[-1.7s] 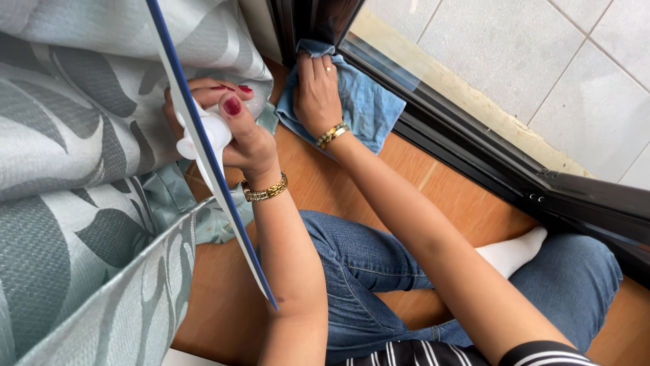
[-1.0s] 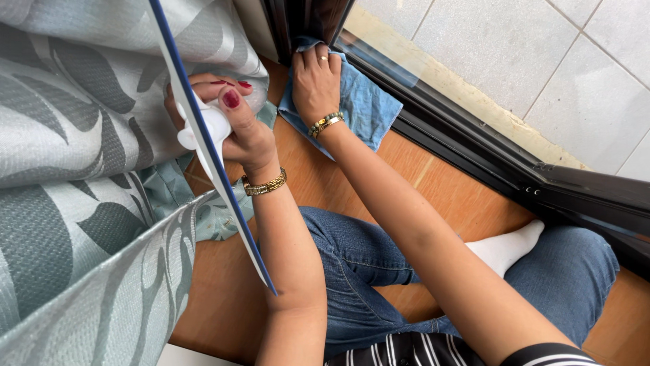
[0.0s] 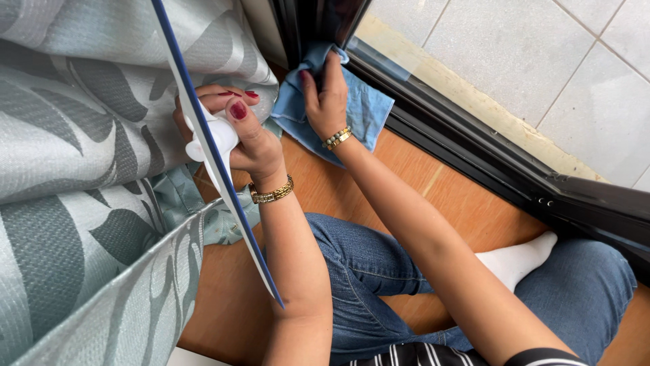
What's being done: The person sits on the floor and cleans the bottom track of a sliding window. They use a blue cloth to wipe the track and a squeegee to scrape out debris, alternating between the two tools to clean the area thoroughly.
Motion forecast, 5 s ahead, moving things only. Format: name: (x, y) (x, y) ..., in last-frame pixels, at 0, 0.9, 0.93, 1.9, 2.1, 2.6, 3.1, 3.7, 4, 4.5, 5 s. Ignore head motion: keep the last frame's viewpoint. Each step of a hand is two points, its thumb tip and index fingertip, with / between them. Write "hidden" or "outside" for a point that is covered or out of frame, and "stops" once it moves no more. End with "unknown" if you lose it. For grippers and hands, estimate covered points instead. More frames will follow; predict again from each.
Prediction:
blue cloth: (340, 107) (341, 110) (340, 110) (347, 120) (334, 119) (334, 122) (332, 123) (331, 123) (329, 123) (364, 141) (344, 118)
blue and white spray squeegee: (214, 140) (215, 137) (217, 138) (211, 135) (213, 137) (214, 135) (215, 132) (213, 132) (210, 133) stops
right hand: (312, 75)/(318, 71) (309, 84)/(312, 80) (308, 82)/(311, 73) (330, 84)/(325, 75) (311, 71)/(305, 68) (320, 76)/(315, 73) (312, 74)/(301, 59) (306, 77)/(302, 64) (311, 67)/(305, 66) (354, 96)/(357, 100) (308, 75)/(308, 78)

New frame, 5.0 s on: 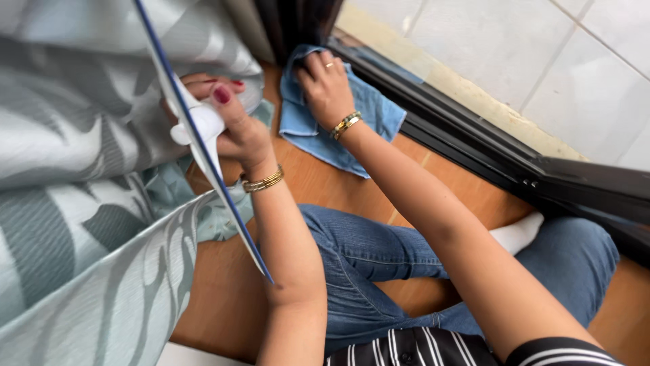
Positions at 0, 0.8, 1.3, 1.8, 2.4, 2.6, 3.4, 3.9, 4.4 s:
blue cloth: (335, 114) (445, 180) (311, 106) (395, 149) (414, 153) (370, 123) (252, 27) (293, 80) (297, 74)
right hand: (299, 72)/(298, 75) (448, 152)/(439, 149) (294, 76)/(291, 59) (402, 125)/(396, 110) (401, 135)/(397, 119) (349, 103)/(340, 91) (273, 15)/outside (288, 61)/(289, 34) (296, 79)/(290, 52)

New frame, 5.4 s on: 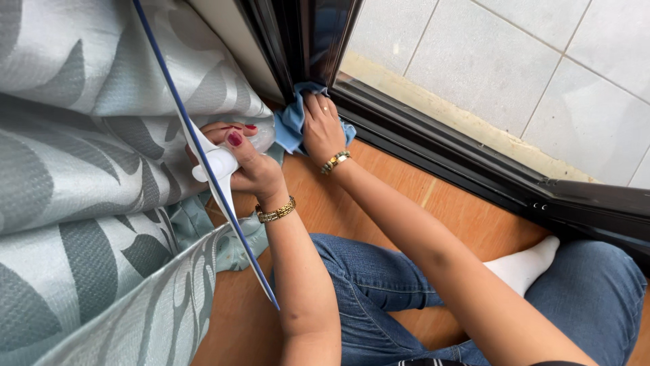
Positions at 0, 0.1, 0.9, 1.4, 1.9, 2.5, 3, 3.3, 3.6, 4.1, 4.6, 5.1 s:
blue cloth: (305, 122) (304, 117) (505, 204) (470, 227) stops
blue and white spray squeegee: (218, 165) (216, 162) (290, 262) (396, 247) (370, 226) (331, 154) (320, 145) stops
left hand: (233, 138)/(240, 144) (233, 137)/(241, 143) (310, 251)/(304, 248) (410, 252)/(394, 245) (379, 242)/(351, 236) (327, 174)/(323, 143) (317, 165)/(310, 139) (321, 165)/(311, 140) (320, 163)/(309, 141) (317, 158)/(302, 140) (315, 158)/(302, 141) (311, 161)/(302, 145)
right hand: (303, 114)/(299, 104) (303, 107)/(298, 96) (506, 197)/(504, 197) (447, 282)/(456, 243) (382, 247)/(373, 226) (341, 147)/(321, 135) (343, 135)/(296, 138) (343, 132)/(297, 139) (338, 130)/(298, 138) (336, 126)/(296, 131) stops

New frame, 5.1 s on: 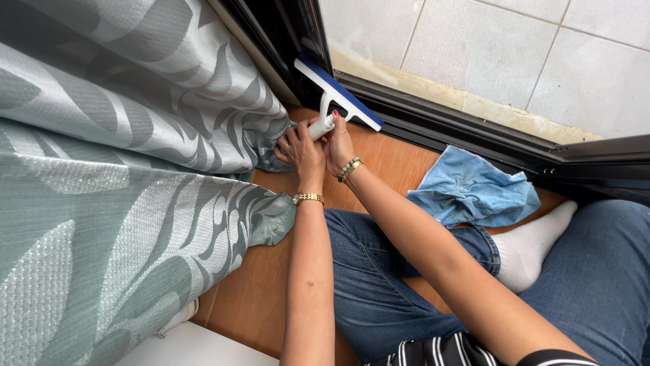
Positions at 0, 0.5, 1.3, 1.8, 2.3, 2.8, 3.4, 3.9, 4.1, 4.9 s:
blue cloth: (473, 190) (473, 190) (473, 190) (473, 190) (480, 183) (397, 135) (374, 111) (322, 100) (324, 99) (337, 99)
blue and white spray squeegee: (326, 122) (325, 120) (325, 121) (327, 114) (283, 162) (232, 158) (231, 155) (235, 152) stops
left hand: (319, 137)/(309, 123) (316, 140)/(309, 123) (316, 138)/(309, 122) (315, 137)/(308, 122) (292, 132)/(280, 140) (239, 125)/(240, 135) (238, 121)/(241, 131) (244, 117)/(246, 127) stops
right hand: (333, 100)/(303, 110) (334, 99)/(304, 110) (331, 95)/(303, 105) (332, 102)/(312, 118) (432, 212)/(441, 197) (425, 136)/(402, 124) (384, 118)/(384, 101) (302, 109)/(300, 108) (310, 117)/(310, 116) (326, 114)/(328, 120)

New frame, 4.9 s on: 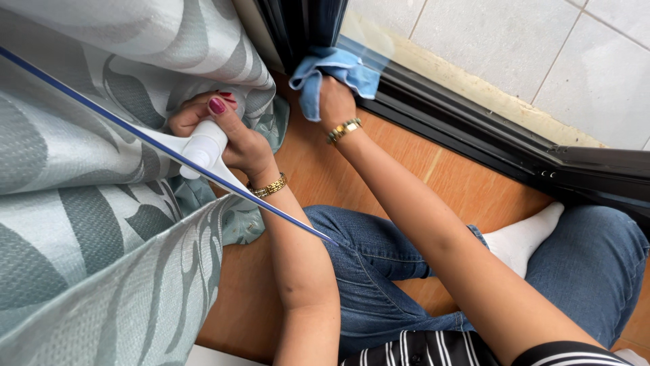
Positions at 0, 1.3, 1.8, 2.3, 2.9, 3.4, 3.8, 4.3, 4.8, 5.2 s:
blue cloth: (332, 76) (339, 78) (339, 79) (355, 84) (348, 79) (431, 128) (373, 97) (473, 150) (521, 173) (491, 162)
right hand: (313, 92)/(315, 99) (309, 88)/(313, 75) (300, 97)/(309, 63) (318, 101)/(326, 92) (299, 90)/(303, 65) (398, 138)/(412, 109) (318, 99)/(323, 91) (425, 148)/(430, 124) (500, 185)/(493, 169) (450, 179)/(460, 156)

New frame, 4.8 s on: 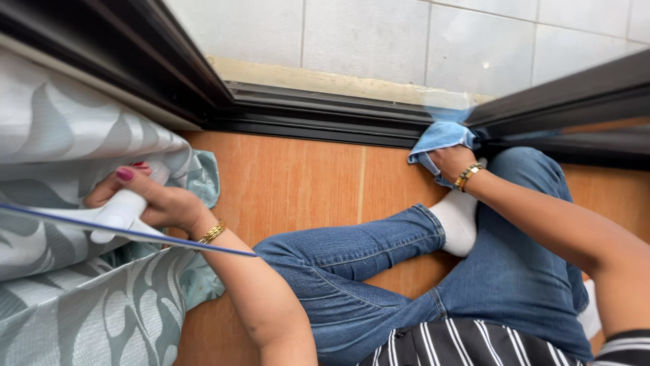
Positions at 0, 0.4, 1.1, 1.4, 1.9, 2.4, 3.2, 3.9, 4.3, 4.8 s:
blue cloth: (443, 145) (413, 146) (256, 134) (297, 133) (416, 138) (258, 134) (285, 139) (313, 141) (422, 155) (429, 173)
blue and white spray squeegee: (120, 213) (119, 218) (125, 212) (126, 216) (126, 219) (126, 219) (131, 208) (130, 203) (166, 206) (248, 234)
left hand: (119, 181)/(130, 187) (118, 180)/(131, 187) (123, 178)/(132, 186) (122, 182)/(134, 190) (122, 181)/(134, 190) (124, 181)/(133, 188) (131, 173)/(139, 181) (128, 168)/(142, 175) (169, 177)/(175, 184) (257, 210)/(253, 216)
right hand: (434, 162)/(423, 150) (389, 171)/(391, 149) (224, 149)/(207, 115) (288, 143)/(269, 130) (405, 149)/(399, 139) (217, 145)/(205, 120) (264, 151)/(250, 128) (305, 152)/(299, 150) (422, 162)/(423, 170) (417, 183)/(417, 180)

